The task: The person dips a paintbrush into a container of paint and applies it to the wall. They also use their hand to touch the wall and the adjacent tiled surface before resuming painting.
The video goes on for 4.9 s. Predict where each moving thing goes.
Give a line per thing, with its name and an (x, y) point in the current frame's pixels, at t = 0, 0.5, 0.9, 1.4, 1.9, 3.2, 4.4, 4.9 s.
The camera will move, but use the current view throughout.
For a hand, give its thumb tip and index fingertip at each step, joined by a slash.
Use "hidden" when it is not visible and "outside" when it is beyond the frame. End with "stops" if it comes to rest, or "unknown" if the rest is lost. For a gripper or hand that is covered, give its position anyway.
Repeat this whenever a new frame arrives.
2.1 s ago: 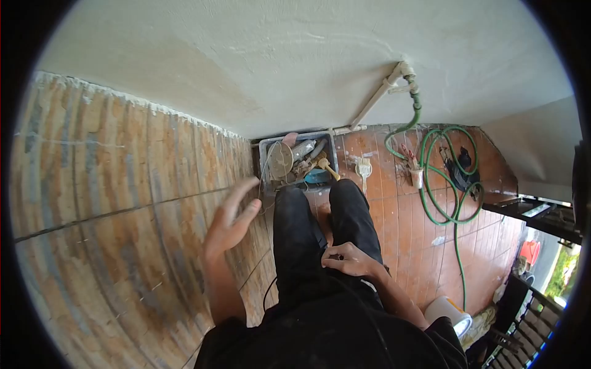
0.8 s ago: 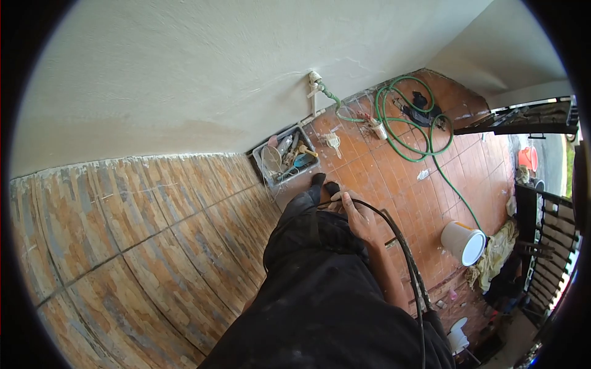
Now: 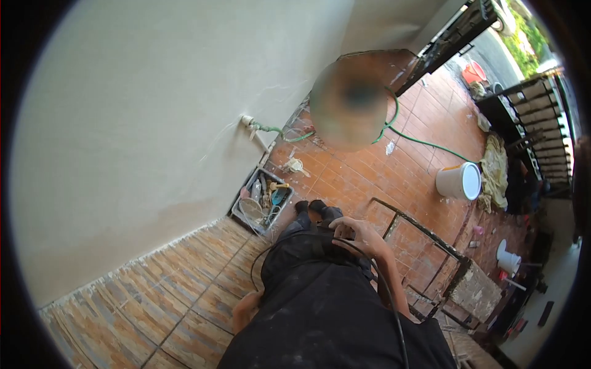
left hand: (263, 292)/(264, 297) (265, 268)/(265, 271) (277, 256)/(273, 258) (292, 254)/(278, 253) (304, 237)/(295, 246) (363, 207)/(361, 174) (238, 271)/(240, 257) (246, 234)/(248, 226)
right hand: (335, 239)/(334, 229) (370, 234)/(371, 223) (378, 239)/(379, 229) (390, 249)/(387, 240) (390, 238)/(388, 222) (395, 236)/(387, 215) (289, 198)/(294, 201) (311, 186)/(316, 181)

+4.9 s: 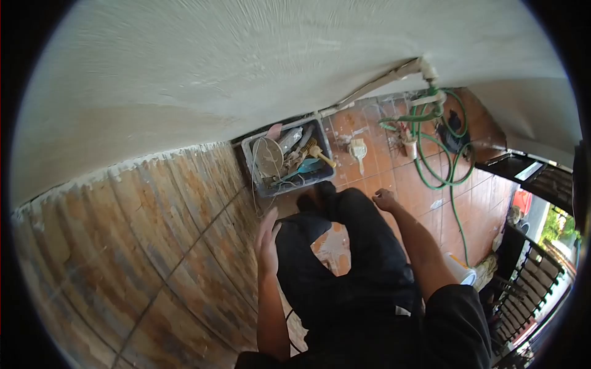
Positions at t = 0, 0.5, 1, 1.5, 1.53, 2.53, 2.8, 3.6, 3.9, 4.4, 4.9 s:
white paint-covered paintbrush: (359, 152) (359, 152) (372, 156) (361, 152) (361, 151) (361, 153) stops
left hand: (264, 228)/(270, 210) (273, 146)/(279, 136) (268, 180)/(271, 176) (270, 177)/(270, 173) stops
right hand: (370, 198)/(376, 194) (358, 169)/(361, 167) (380, 166)/(383, 168) (369, 151)/(374, 153) (369, 151)/(373, 153) (368, 153)/(373, 156) (370, 155)/(374, 158) (376, 159)/(379, 162) (374, 161)/(377, 163) (370, 163)/(373, 163) (371, 164)/(373, 164)

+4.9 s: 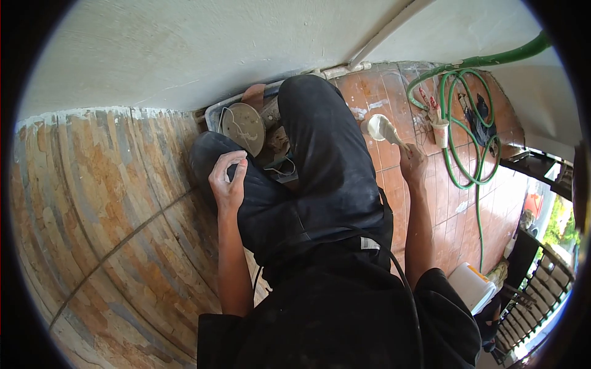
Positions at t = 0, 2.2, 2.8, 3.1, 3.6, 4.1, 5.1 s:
white paint-covered paintbrush: (391, 134) (395, 128) (394, 131) (394, 134) (392, 140) (383, 92) (173, 71)
right hand: (403, 146)/(405, 146) (407, 142)/(408, 143) (405, 147)/(406, 147) (405, 150)/(407, 148) (404, 158)/(398, 160) (392, 132)/(383, 128) (180, 99)/(190, 106)

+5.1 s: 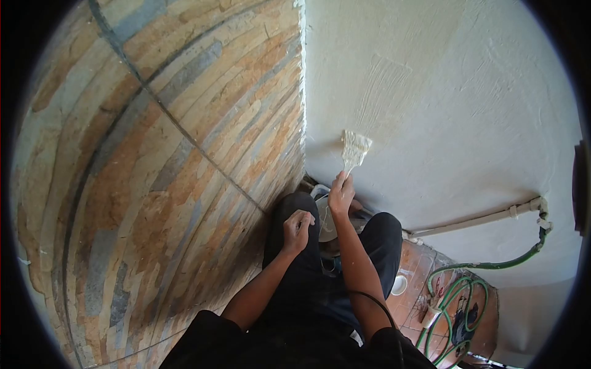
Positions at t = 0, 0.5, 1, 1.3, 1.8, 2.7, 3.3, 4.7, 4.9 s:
white paint-covered paintbrush: (354, 154) (341, 176) (365, 96) (386, 25) (415, 70) (373, 144) (360, 154) (360, 190) (363, 196)
left hand: (308, 214)/(311, 221) (308, 212)/(311, 220) (307, 211)/(311, 220) (310, 212)/(313, 220) (313, 213)/(315, 221) (309, 213)/(315, 221) (314, 204)/(320, 196) (337, 190)/(332, 146) (338, 183)/(334, 140)
right hand: (343, 172)/(338, 179) (332, 192)/(324, 202) (359, 119)/(344, 131) (382, 51)/(365, 65) (400, 105)/(384, 120) (366, 161)/(351, 177) (356, 174)/(346, 183) (358, 206)/(351, 218) (360, 214)/(351, 228)

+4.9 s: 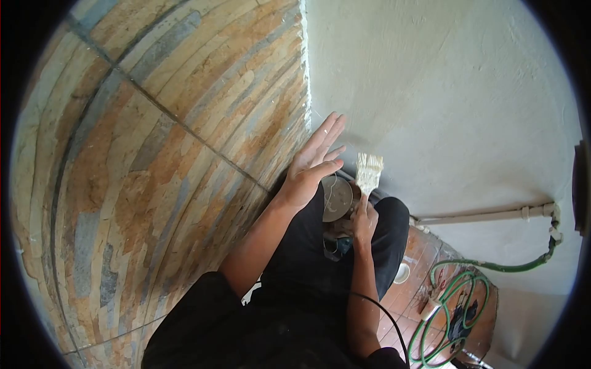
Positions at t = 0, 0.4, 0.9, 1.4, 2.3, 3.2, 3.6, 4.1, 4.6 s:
white paint-covered paintbrush: (368, 177) (359, 184) (359, 183) (376, 172) (331, 3) hidden (318, 20) (338, 142) (382, 16)
left hand: (338, 163)/(335, 115) (335, 101)/(311, 54) (322, 73)/(310, 43) (317, 82)/(306, 53) (319, 196)/(324, 195) (282, 194)/(284, 189) (283, 193)/(285, 189) (286, 192)/(288, 190) (305, 194)/(308, 191)
right hand: (365, 197)/(354, 211) (357, 204)/(348, 219) (358, 201)/(350, 216) (373, 195)/(364, 211) (323, 35)/(325, 51) unknown

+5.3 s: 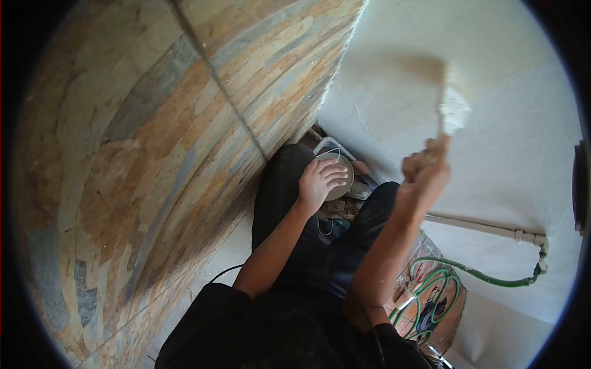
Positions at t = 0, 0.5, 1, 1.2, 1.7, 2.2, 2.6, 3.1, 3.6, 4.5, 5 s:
white paint-covered paintbrush: (452, 109) (372, 149) (394, 77) (481, 45) (351, 131) (475, 8) (347, 98) (411, 17) (396, 0) (393, 39) (331, 131)
left hand: (312, 160)/(338, 161) (308, 156)/(335, 158) (307, 159)/(316, 180) (307, 158)/(315, 179) (301, 161)/(312, 182) (298, 158)/(313, 179) (294, 160)/(314, 181) (292, 155)/(324, 162) (291, 156)/(323, 162) (295, 156)/(326, 161) (288, 154)/(314, 172)
right hand: (450, 139)/(428, 144) (364, 158)/(354, 164) (401, 102)/(383, 119) (475, 75)/(448, 93) (352, 138)/(345, 154) (482, 48)/(459, 64) (342, 119)/(343, 134) (425, 49)/(421, 84) (408, 40)/(409, 45) (390, 73)/(388, 88) (331, 139)/(331, 154)

